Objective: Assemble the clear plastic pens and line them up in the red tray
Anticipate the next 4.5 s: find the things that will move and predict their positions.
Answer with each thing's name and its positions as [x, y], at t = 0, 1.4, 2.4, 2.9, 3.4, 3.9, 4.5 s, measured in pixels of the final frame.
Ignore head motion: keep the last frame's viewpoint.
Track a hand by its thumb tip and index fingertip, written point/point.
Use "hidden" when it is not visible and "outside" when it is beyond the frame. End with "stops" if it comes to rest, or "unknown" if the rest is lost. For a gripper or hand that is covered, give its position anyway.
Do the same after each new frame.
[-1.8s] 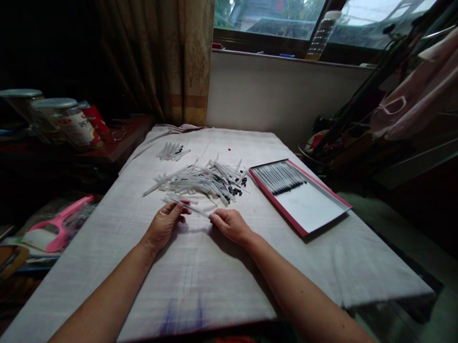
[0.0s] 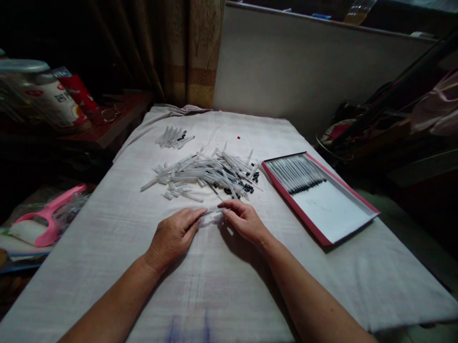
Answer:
clear plastic pen: [210, 212] [214, 211] [318, 162] [312, 164] [316, 166] [322, 169] [322, 169]
left hand: [199, 222]/[207, 211] [203, 221]/[206, 212] [200, 213]/[201, 205] [200, 212]/[200, 206] [199, 210]/[201, 205] [198, 212]/[203, 205] [196, 207]/[199, 206]
right hand: [222, 212]/[217, 209] [224, 208]/[220, 208] [318, 164]/[316, 163] [309, 165]/[308, 165] [282, 158]/[278, 158] [242, 168]/[242, 169] [217, 212]/[212, 207]

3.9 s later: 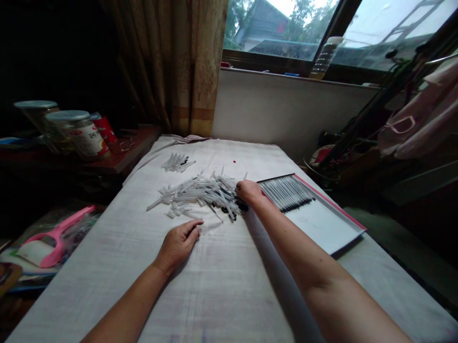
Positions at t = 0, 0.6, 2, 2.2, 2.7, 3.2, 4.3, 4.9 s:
clear plastic pen: hidden [204, 223] [204, 224] [184, 224] [189, 216] [191, 216] [207, 224] [199, 219]
thin black ink refill: hidden hidden [249, 203] [244, 205] [224, 216] [228, 211] [214, 221] hidden
left hand: [198, 229]/[203, 223] [196, 224]/[199, 223] [197, 230]/[200, 224] [185, 218]/[185, 218] [184, 216]/[183, 208] [187, 219]/[185, 215] [192, 232]/[202, 222] [192, 228]/[199, 217]
right hand: [238, 189]/[238, 190] [216, 229]/[211, 225] [268, 198]/[268, 200] [261, 201]/[261, 203] [247, 206]/[247, 208] [256, 204]/[256, 206] [221, 225]/[216, 222] [248, 208]/[244, 205]

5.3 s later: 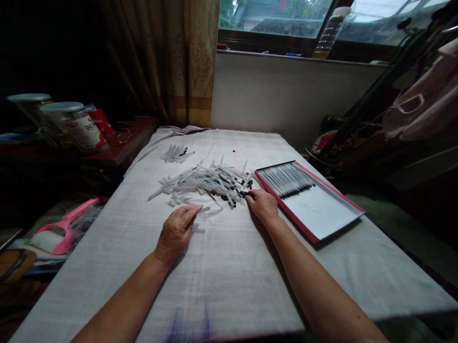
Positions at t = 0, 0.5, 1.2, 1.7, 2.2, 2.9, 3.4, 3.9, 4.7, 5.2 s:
clear plastic pen: [202, 211] [208, 215] [215, 215] [215, 219] [216, 220] [216, 217] [216, 218] [217, 220] [194, 212] [171, 203]
small black pen end plug: [248, 194] [244, 196] [222, 215] [222, 219] [223, 219] [223, 216] [222, 218] [222, 220] hidden hidden
left hand: [192, 217]/[203, 206] [196, 222]/[208, 210] [199, 225]/[212, 212] [199, 226]/[214, 216] [200, 226]/[215, 217] [198, 227]/[214, 216] [198, 227]/[213, 216] [200, 226]/[214, 218] [190, 206]/[194, 208] [174, 200]/[177, 204]
right hand: [248, 196]/[247, 195] [244, 201]/[241, 197] [221, 219]/[220, 214] [222, 218]/[222, 226] [223, 218]/[224, 227] [223, 221]/[221, 221] [223, 222]/[221, 222] [221, 217]/[226, 232] [208, 215]/[211, 232] [192, 196]/[191, 196]

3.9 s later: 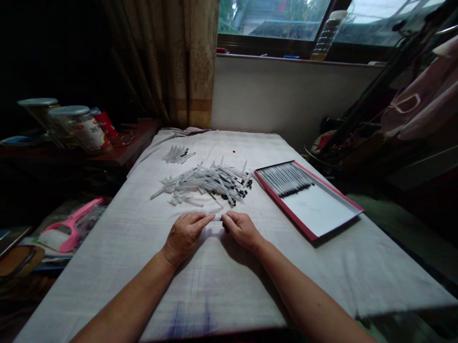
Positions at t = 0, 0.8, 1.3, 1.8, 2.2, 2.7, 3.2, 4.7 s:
clear plastic pen: [218, 218] [195, 210] [172, 202] [192, 202] [210, 213] [211, 213] [212, 217] [303, 166]
clear pen cap: hidden hidden [192, 193] [214, 189] [221, 206] [220, 209] [218, 214] hidden
left hand: [201, 224]/[214, 216] [191, 205]/[195, 207] [176, 198]/[178, 203] [193, 209]/[196, 207] [205, 221]/[209, 216] [206, 223]/[210, 218] [206, 225]/[211, 220] [196, 206]/[194, 201]
right hand: [221, 215]/[226, 230] [209, 213]/[212, 230] [193, 196]/[192, 195] [208, 188]/[209, 189] [220, 205]/[223, 204] [218, 212]/[220, 208] [217, 212]/[216, 213] [303, 167]/[304, 166]

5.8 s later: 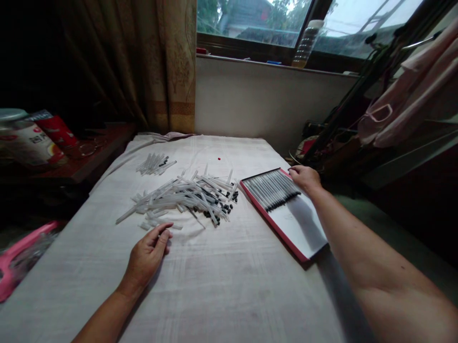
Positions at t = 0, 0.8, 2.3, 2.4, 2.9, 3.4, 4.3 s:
clear plastic pen: hidden [171, 232] [189, 223] [189, 222] [186, 221] [190, 222] [183, 219]
thin black ink refill: hidden hidden hidden hidden [215, 182] [212, 206] hidden
left hand: [170, 231]/[171, 226] [168, 233]/[177, 232] [182, 229]/[184, 223] [182, 229]/[184, 223] [180, 228]/[183, 221] [181, 231]/[183, 224] [174, 227]/[177, 221]
right hand: [289, 171]/[287, 171] [210, 202]/[213, 201] [211, 192]/[211, 193] [212, 192]/[212, 193] [214, 191]/[213, 192] [208, 207]/[211, 209] [217, 224]/[216, 222]

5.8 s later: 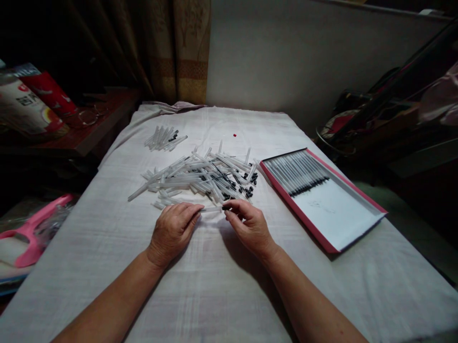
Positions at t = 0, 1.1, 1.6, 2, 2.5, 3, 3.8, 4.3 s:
left hand: [198, 216]/[202, 208] [199, 216]/[202, 208] [199, 218]/[205, 211] [199, 218]/[204, 210] [199, 219]/[204, 211] [200, 218]/[205, 211] [201, 219]/[202, 214] [158, 204]/[160, 199]
right hand: [227, 213]/[222, 208] [226, 212]/[222, 208] [226, 212]/[225, 218] [225, 215]/[223, 214] stops

